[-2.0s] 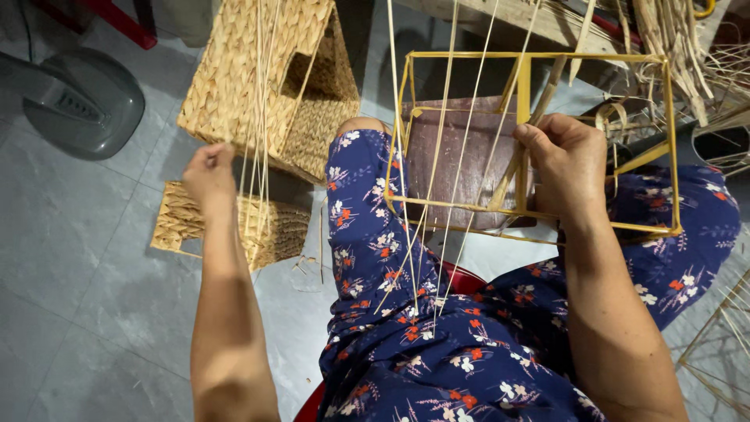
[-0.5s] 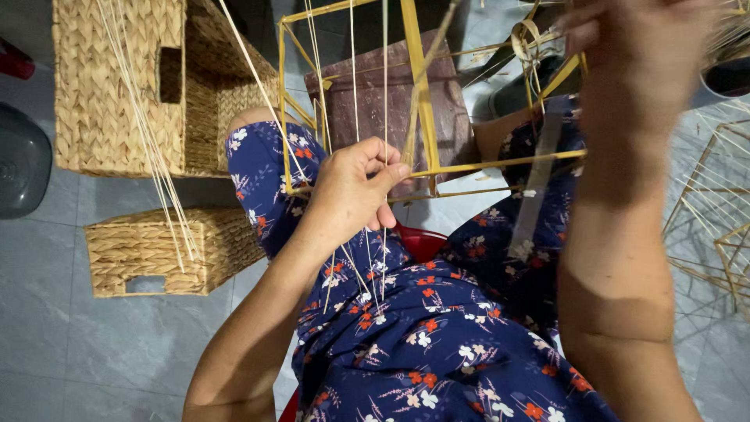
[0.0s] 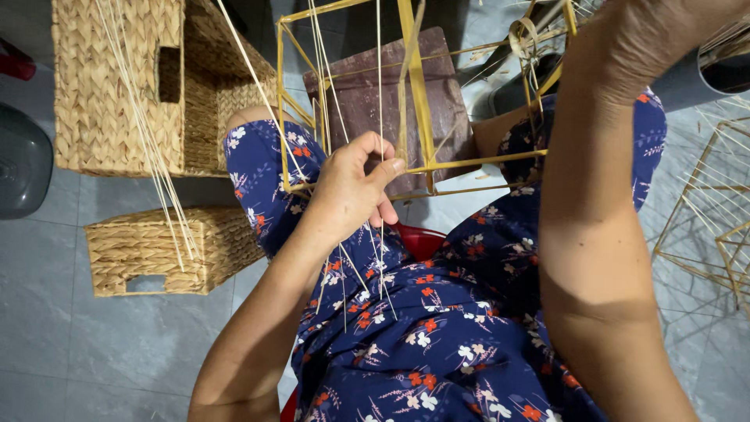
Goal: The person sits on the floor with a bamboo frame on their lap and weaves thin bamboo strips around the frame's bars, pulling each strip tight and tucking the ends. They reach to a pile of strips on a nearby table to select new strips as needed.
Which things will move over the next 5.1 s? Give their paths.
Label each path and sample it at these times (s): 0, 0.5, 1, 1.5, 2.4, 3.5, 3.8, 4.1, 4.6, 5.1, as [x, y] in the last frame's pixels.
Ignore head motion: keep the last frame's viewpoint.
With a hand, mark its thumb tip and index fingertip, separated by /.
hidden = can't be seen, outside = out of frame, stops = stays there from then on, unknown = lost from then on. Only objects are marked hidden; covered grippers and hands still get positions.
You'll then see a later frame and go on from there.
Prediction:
flat tan binding strip: [404, 88] [396, 90] [395, 103] [391, 121] [410, 181] [455, 193] [430, 141] [436, 180] [426, 186] [476, 177]
thin pale bamboo stick: hidden hidden [417, 131] [409, 149] [408, 158] [406, 156] [406, 164] [403, 153] [401, 156] [404, 150]
left hand: [402, 164]/[395, 165] [400, 162]/[393, 164] [399, 161]/[393, 162] [396, 161]/[392, 162] [399, 158]/[403, 149] [406, 162]/[409, 164] [410, 156]/[403, 156] [416, 158]/[417, 161] [412, 163]/[415, 168] [413, 174]/[407, 133]

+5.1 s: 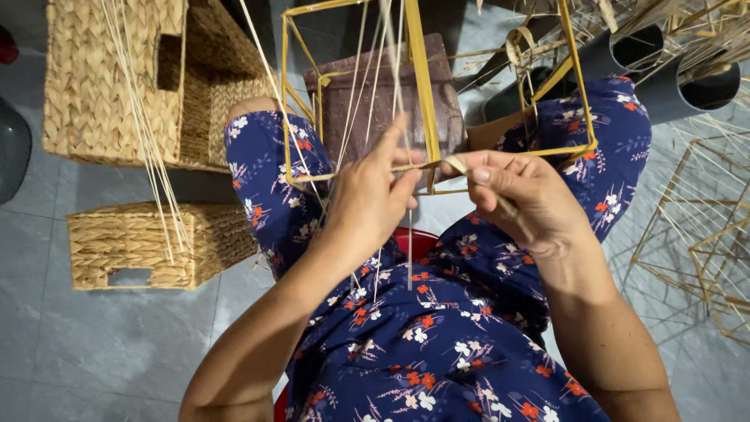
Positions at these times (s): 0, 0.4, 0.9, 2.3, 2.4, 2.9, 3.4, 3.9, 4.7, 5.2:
flat tan binding strip: [475, 176] [451, 164] [417, 116] [468, 131] [473, 115] [466, 170] [455, 190] [466, 136] [469, 155] [452, 138]
thin pale bamboo stick: [405, 147] [409, 165] hidden [434, 120] [434, 121] [424, 126] [417, 122] [414, 114] [407, 116] [407, 107]
left hand: [414, 171]/[409, 130] [416, 172]/[419, 154] [426, 168]/[424, 162] [438, 157]/[428, 152] [439, 155]/[428, 152] [431, 180]/[437, 158] [440, 171]/[438, 160] [446, 153]/[437, 151] [449, 168]/[445, 163] [437, 142]/[429, 132]
right hand: [480, 169]/[454, 164] [449, 146]/[429, 143] [484, 187]/[466, 172] [479, 180]/[465, 175] [471, 181]/[468, 164] [448, 171]/[444, 158] [466, 177]/[450, 181] [456, 176]/[462, 147] [490, 154]/[481, 162] [447, 165]/[459, 158]

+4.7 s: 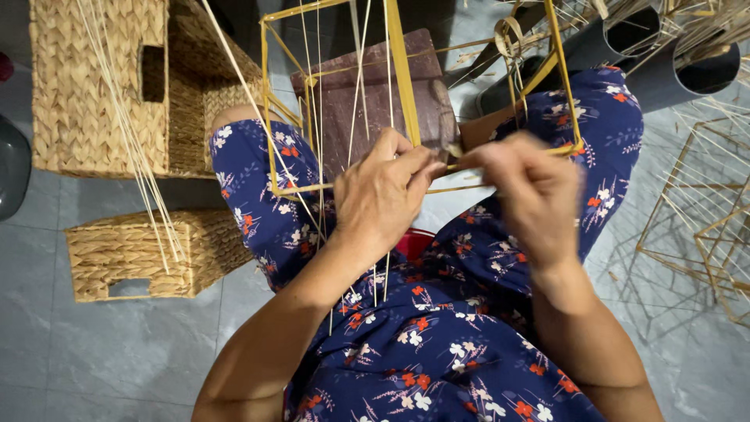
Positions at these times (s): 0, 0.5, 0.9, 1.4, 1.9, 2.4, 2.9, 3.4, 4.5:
flat tan binding strip: [455, 156] [439, 138] [442, 118] [444, 111] [441, 112] [435, 110] [446, 116] hidden [427, 129]
thin pale bamboo stick: [391, 117] [390, 109] [405, 140] [406, 120] [406, 119] [400, 119] [393, 147] [387, 147] [376, 128]
thin pale bamboo stick: hidden hidden hidden [121, 90] [89, 108] [40, 97] [362, 118] [452, 114] hidden
left hand: [436, 168]/[432, 163] [423, 142]/[415, 133] [306, 157]/[306, 141] [153, 165]/[158, 170] [121, 169]/[118, 170] [95, 174]/[94, 167] [333, 250]/[340, 236] [428, 219]/[423, 203] [432, 157]/[422, 159]
right hand: [475, 154]/[467, 162] [435, 165]/[447, 158] [441, 142]/[456, 148] [443, 133]/[453, 141] [441, 133]/[451, 140] [440, 134]/[452, 114] [453, 156]/[429, 141] [446, 147]/[444, 152] outside

